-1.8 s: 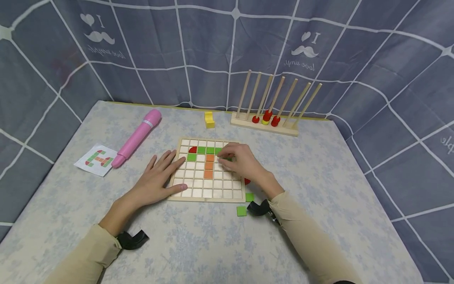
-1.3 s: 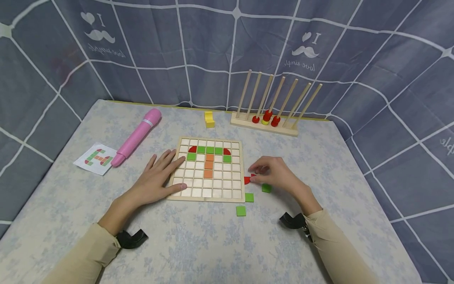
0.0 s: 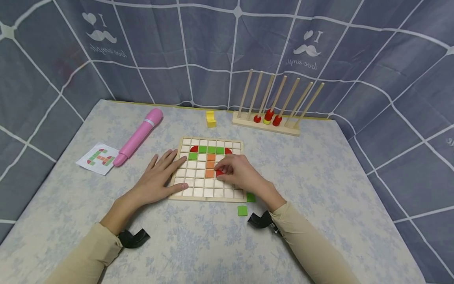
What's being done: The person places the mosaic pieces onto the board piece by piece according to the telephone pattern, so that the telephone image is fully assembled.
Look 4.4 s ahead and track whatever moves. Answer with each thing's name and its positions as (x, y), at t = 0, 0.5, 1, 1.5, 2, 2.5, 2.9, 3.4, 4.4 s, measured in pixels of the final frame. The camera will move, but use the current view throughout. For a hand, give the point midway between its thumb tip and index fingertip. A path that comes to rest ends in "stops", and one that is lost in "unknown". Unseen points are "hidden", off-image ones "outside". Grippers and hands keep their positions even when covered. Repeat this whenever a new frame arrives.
red quarter-circle mosaic piece: hidden hidden (249, 180) (251, 180) (246, 170) (204, 168) (200, 172) stops
right hand: (213, 175) (226, 174) (245, 181) (246, 181) (239, 175) (201, 169) (198, 172) (201, 173) (209, 162)

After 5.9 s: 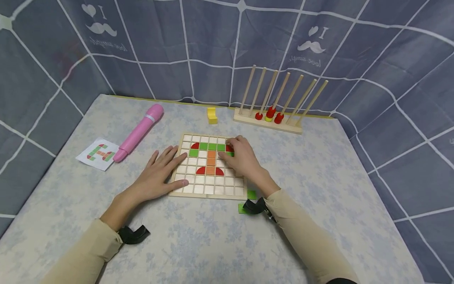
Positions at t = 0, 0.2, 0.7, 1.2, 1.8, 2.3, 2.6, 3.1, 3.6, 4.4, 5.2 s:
green square mosaic piece: (252, 195) (252, 195) (252, 195) (251, 194) (250, 191) (213, 179) (201, 177) stops
green square mosaic piece: (270, 186) (270, 186) (270, 186) (270, 186) (270, 186) (270, 186) (270, 186) (270, 186) (270, 186) (270, 189) (220, 181)
right hand: (219, 148) (221, 153) (235, 166) (247, 195) (245, 194) (209, 182) (196, 179) (195, 180) (219, 178) (265, 191) (216, 182)

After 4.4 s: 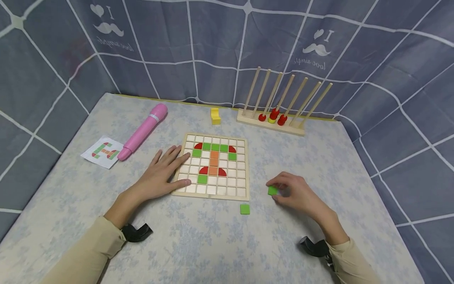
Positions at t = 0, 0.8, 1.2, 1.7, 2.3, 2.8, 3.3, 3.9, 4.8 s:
green square mosaic piece: (272, 190) (223, 181) (215, 180) stops
green square mosaic piece: (245, 209) (245, 209) (245, 209) (245, 209) (245, 209) (245, 209) (245, 210) (236, 195) (222, 178)
right hand: (267, 192) (219, 182) (210, 180) (208, 181) (207, 181) (227, 189) (242, 214) (231, 198) (206, 177)

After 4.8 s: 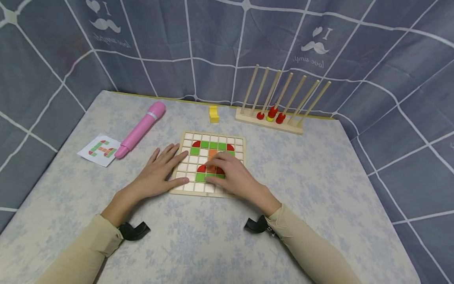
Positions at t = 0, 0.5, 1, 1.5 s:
right hand: (204, 175) (207, 161) (226, 158) unknown

